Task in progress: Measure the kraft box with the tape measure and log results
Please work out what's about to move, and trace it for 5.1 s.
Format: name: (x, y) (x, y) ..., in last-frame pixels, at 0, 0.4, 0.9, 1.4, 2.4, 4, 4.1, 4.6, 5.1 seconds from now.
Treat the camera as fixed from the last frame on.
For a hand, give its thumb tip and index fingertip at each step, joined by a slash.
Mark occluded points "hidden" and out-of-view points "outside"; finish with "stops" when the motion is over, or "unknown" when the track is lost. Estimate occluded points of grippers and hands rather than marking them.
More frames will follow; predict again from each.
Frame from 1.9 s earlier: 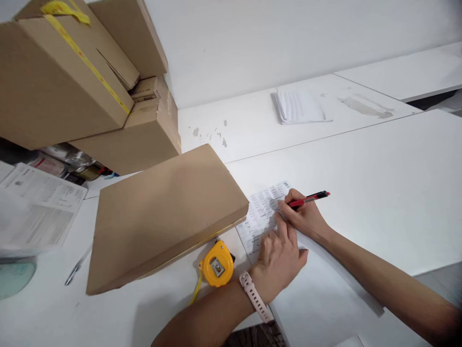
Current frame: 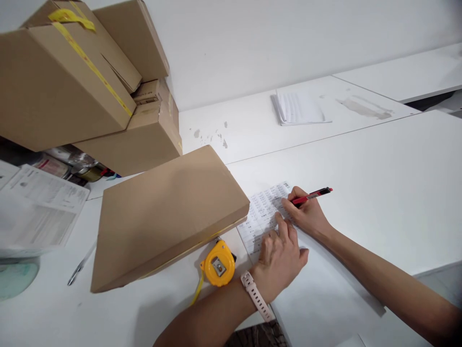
yellow tape measure: (218, 265) (218, 265) (212, 254) (246, 302) (32, 268) (225, 282) (228, 283) (153, 338) (80, 302)
red and black pen: (309, 197) (312, 197) (303, 204) (281, 214) stops
left hand: (304, 248)/(286, 220) (304, 248)/(286, 219) (251, 267)/(250, 251) (255, 343)/(245, 289) outside/(2, 262) outside/(198, 312) outside/(200, 311) outside/(115, 321) outside/(36, 296)
right hand: (282, 201)/(293, 206) (285, 196)/(296, 204) (311, 194)/(293, 188) (269, 306)/(246, 300) (213, 154)/(223, 157) (155, 163)/(175, 164) (156, 163)/(176, 164) (188, 125)/(197, 144) (194, 174)/(202, 166)

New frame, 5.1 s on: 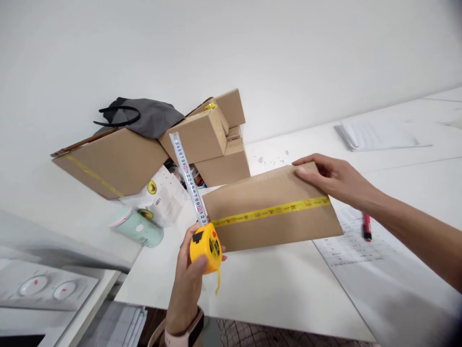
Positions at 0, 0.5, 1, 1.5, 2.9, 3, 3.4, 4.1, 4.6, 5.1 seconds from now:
kraft box with yellow tape stripe: (269, 209) (269, 198) (267, 198) (264, 192) (254, 221) (254, 221) (254, 221) (257, 225) (259, 200) (275, 179)
yellow tape measure: (206, 248) (290, 289) (313, 296) (297, 301) (337, 346) outside (364, 342) (269, 200) (272, 183) (290, 165)
red and black pen: (367, 225) (367, 225) (367, 225) (367, 225) (367, 225) (367, 225) (367, 225) (379, 210) (391, 228) (360, 242)
white log sheet with handwritten table: (379, 275) (379, 275) (379, 275) (379, 275) (379, 275) (379, 275) (379, 275) (414, 298) (411, 304) (380, 318)
left hand: (209, 251)/(204, 226) (310, 318)/(282, 255) (338, 329)/(304, 271) (329, 338)/(284, 265) outside/(323, 316) outside/(328, 314) outside/(334, 282) (275, 211)/(265, 182) (284, 192)/(269, 172) (305, 173)/(291, 157)
right hand: (296, 172)/(293, 171) (281, 159)/(268, 156) (283, 163)/(262, 165) (276, 156)/(262, 152) outside/(419, 180) outside/(435, 186) (387, 229)/(376, 235) (393, 214)/(376, 208) (391, 230)/(384, 222) (361, 242)/(354, 236)

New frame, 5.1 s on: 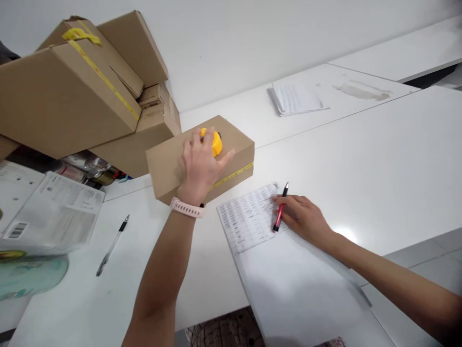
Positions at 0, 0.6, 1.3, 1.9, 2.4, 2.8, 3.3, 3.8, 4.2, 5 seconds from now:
kraft box with yellow tape stripe: (202, 162) (220, 168) stops
yellow tape measure: (212, 143) (232, 147) stops
red and black pen: (281, 207) (318, 217) (278, 201) (276, 204) (277, 202) (278, 202) (279, 201) (280, 201) (281, 200) (296, 212)
white log sheet with handwritten table: (292, 260) (264, 269) stops
left hand: (230, 152)/(215, 131) (263, 210)/(257, 199) (277, 257)/(264, 230) (276, 255)/(265, 231) (277, 255)/(265, 230) (277, 256)/(265, 230) (277, 255)/(265, 230) (277, 256)/(264, 230) (277, 256)/(264, 230) (274, 252)/(266, 234)
right hand: (281, 209)/(276, 206) (305, 200)/(294, 194) (253, 205)/(264, 209) (253, 207)/(265, 213) (253, 207)/(266, 213) (254, 207)/(267, 212) (254, 207)/(268, 212) (256, 206)/(268, 211) (258, 206)/(269, 210) (286, 211)/(277, 201)

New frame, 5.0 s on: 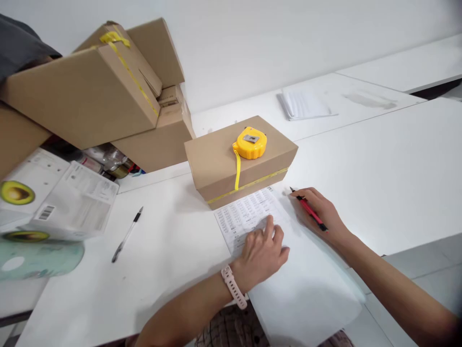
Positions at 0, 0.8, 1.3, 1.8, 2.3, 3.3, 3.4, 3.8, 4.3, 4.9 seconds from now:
kraft box with yellow tape stripe: (240, 162) (240, 162) (240, 162) (240, 162) (240, 162) (240, 162) (240, 162) (240, 162) (243, 157) (236, 147)
yellow tape measure: (251, 144) (266, 155) (205, 168) (159, 175) (168, 170) (275, 198) (276, 200) (206, 231) (180, 193) (279, 218)
red and black pen: (309, 209) (298, 217) stops
left hand: (286, 246)/(279, 229) (282, 154)/(260, 134) (198, 168)/(202, 151) (149, 167)/(161, 167) (157, 163)/(168, 163) (294, 193)/(282, 189) (294, 192)/(283, 189) (221, 237)/(196, 212) (182, 196)/(176, 174) (306, 235)/(279, 204)
right hand: (298, 208)/(290, 198) (330, 177)/(317, 175) (294, 117)/(288, 113) (266, 130)/(270, 132) (267, 128)/(278, 137) (223, 128)/(228, 132) (221, 127)/(227, 131) (282, 109)/(271, 121) (261, 97)/(269, 118) (243, 90)/(251, 113)

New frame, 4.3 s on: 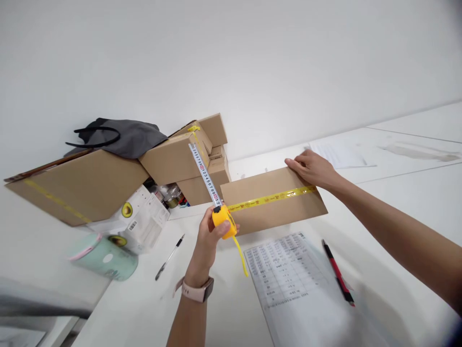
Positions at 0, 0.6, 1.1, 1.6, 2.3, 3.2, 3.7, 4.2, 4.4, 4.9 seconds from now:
kraft box with yellow tape stripe: (273, 200) (267, 192) (267, 193) (265, 198) (262, 201) stops
yellow tape measure: (224, 222) (308, 261) (308, 262) (309, 290) (309, 338) (319, 314) stops
red and black pen: (338, 273) (338, 273) (338, 273) (338, 273) (338, 273) (342, 263) (334, 247) (338, 242) (338, 245) (337, 246)
left hand: (229, 222)/(223, 208) (334, 279)/(307, 247) (334, 282)/(308, 253) (337, 323)/(304, 266) outside/(310, 310) (348, 346)/(316, 291) (344, 320)/(319, 279) stops
right hand: (286, 159)/(294, 172) (272, 154)/(279, 168) (265, 162)/(275, 167) (272, 163)/(279, 169) (361, 198)/(342, 204) (340, 248)/(328, 245) (314, 237)/(309, 243) (306, 242)/(316, 250) (307, 244)/(319, 255) (307, 245)/(319, 255)

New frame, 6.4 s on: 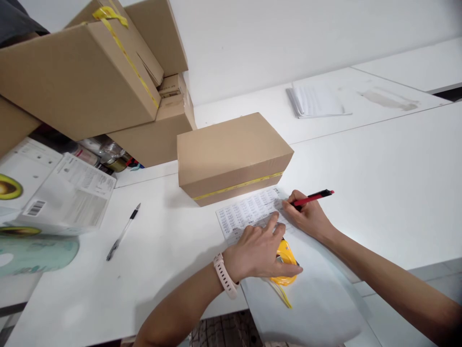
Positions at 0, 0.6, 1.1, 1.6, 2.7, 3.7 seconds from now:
yellow tape measure: (284, 263) (284, 263) (284, 263) (284, 263) (283, 311) (156, 160)
red and black pen: (309, 199) (310, 197) (310, 198) (323, 197) (303, 206) (303, 206)
left hand: (306, 270)/(286, 230) (305, 268)/(286, 229) (303, 268)/(285, 228) (304, 269)/(285, 229) outside/(276, 273) unknown
right hand: (281, 201)/(290, 209) (282, 201)/(292, 208) (282, 200)/(291, 208) (290, 193)/(296, 201) (320, 270)/(287, 266) (270, 118)/(273, 121)

